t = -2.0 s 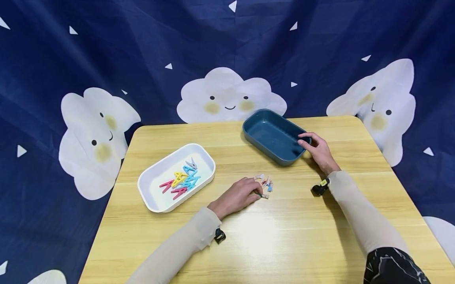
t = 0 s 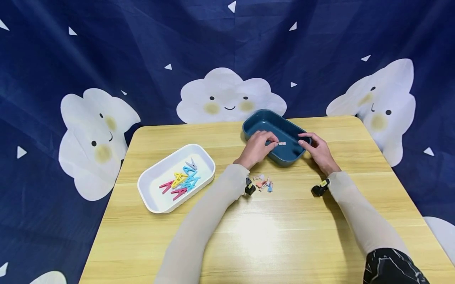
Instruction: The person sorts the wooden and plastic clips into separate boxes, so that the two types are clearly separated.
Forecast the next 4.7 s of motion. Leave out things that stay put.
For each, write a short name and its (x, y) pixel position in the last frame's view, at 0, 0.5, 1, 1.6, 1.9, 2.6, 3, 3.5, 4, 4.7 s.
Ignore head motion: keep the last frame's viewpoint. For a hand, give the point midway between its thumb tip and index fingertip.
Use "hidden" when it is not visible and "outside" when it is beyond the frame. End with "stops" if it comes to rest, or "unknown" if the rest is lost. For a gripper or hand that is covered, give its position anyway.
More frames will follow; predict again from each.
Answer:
left hand: (277, 143) (277, 142) (277, 143) (275, 139) (271, 143) (260, 160) (255, 170) (254, 177) stops

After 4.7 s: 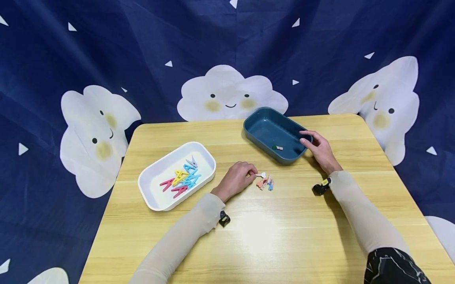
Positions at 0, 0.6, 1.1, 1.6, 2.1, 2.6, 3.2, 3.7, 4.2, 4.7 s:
small wooden clip with white decoration: (261, 175) (260, 171) (264, 164) (271, 152) (278, 143) (279, 138) (281, 136) (282, 138) (278, 141) (278, 141)
left hand: (256, 176) (256, 172) (258, 165) (266, 153) (273, 144) (275, 138) stops

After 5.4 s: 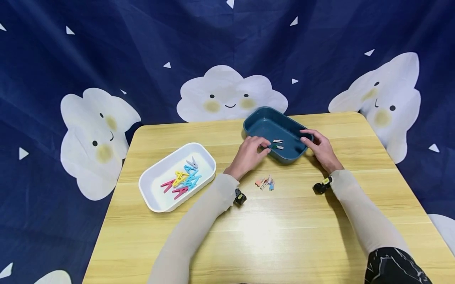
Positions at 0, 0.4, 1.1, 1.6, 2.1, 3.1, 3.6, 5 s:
small wooden clip with orange decoration: (259, 184) (259, 184) (259, 184) (259, 184) (260, 182) (260, 182) (262, 175) (275, 153)
left hand: (270, 147) (264, 157) (259, 169) (257, 180) (259, 183) (259, 184) (261, 177) (273, 156)

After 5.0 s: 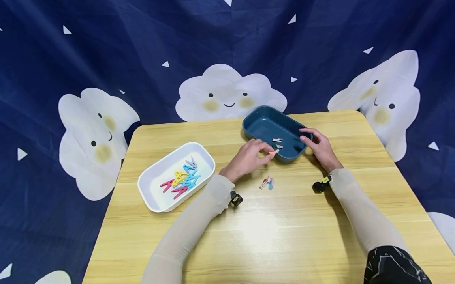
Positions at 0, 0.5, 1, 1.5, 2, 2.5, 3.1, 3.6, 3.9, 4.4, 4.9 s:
small wooden clip with orange decoration: (274, 152) (277, 141) (277, 133) (271, 134) hidden hidden hidden (264, 138) stops
left hand: (273, 155) (276, 143) (276, 134) (271, 134) (269, 134) (269, 131) (270, 144) (267, 158) (266, 168) (264, 183) (263, 188)

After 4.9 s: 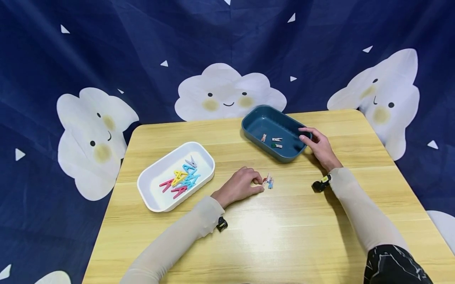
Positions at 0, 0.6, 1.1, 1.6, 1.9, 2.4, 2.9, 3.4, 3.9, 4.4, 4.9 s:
small wooden clip with red decoration: (264, 182) (265, 183) (266, 175) (273, 159) (275, 148) (278, 133) (276, 132) (270, 137) stops
left hand: (262, 187) (259, 184) (261, 176) (268, 160) (270, 150) (274, 134) (272, 132) (270, 131) (275, 130) (276, 137) (273, 150)

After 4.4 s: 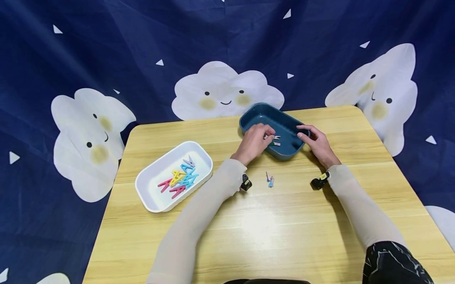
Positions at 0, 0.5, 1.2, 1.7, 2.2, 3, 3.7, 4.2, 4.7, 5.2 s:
small wooden clip with blue decoration: (267, 177) (267, 177) (267, 177) (267, 177) (271, 177) (275, 160) (270, 135) (269, 126) (264, 128) (262, 129)
left hand: (274, 135) (271, 148) (268, 167) (267, 172) (266, 174) (269, 159) (266, 135) (264, 126) stops

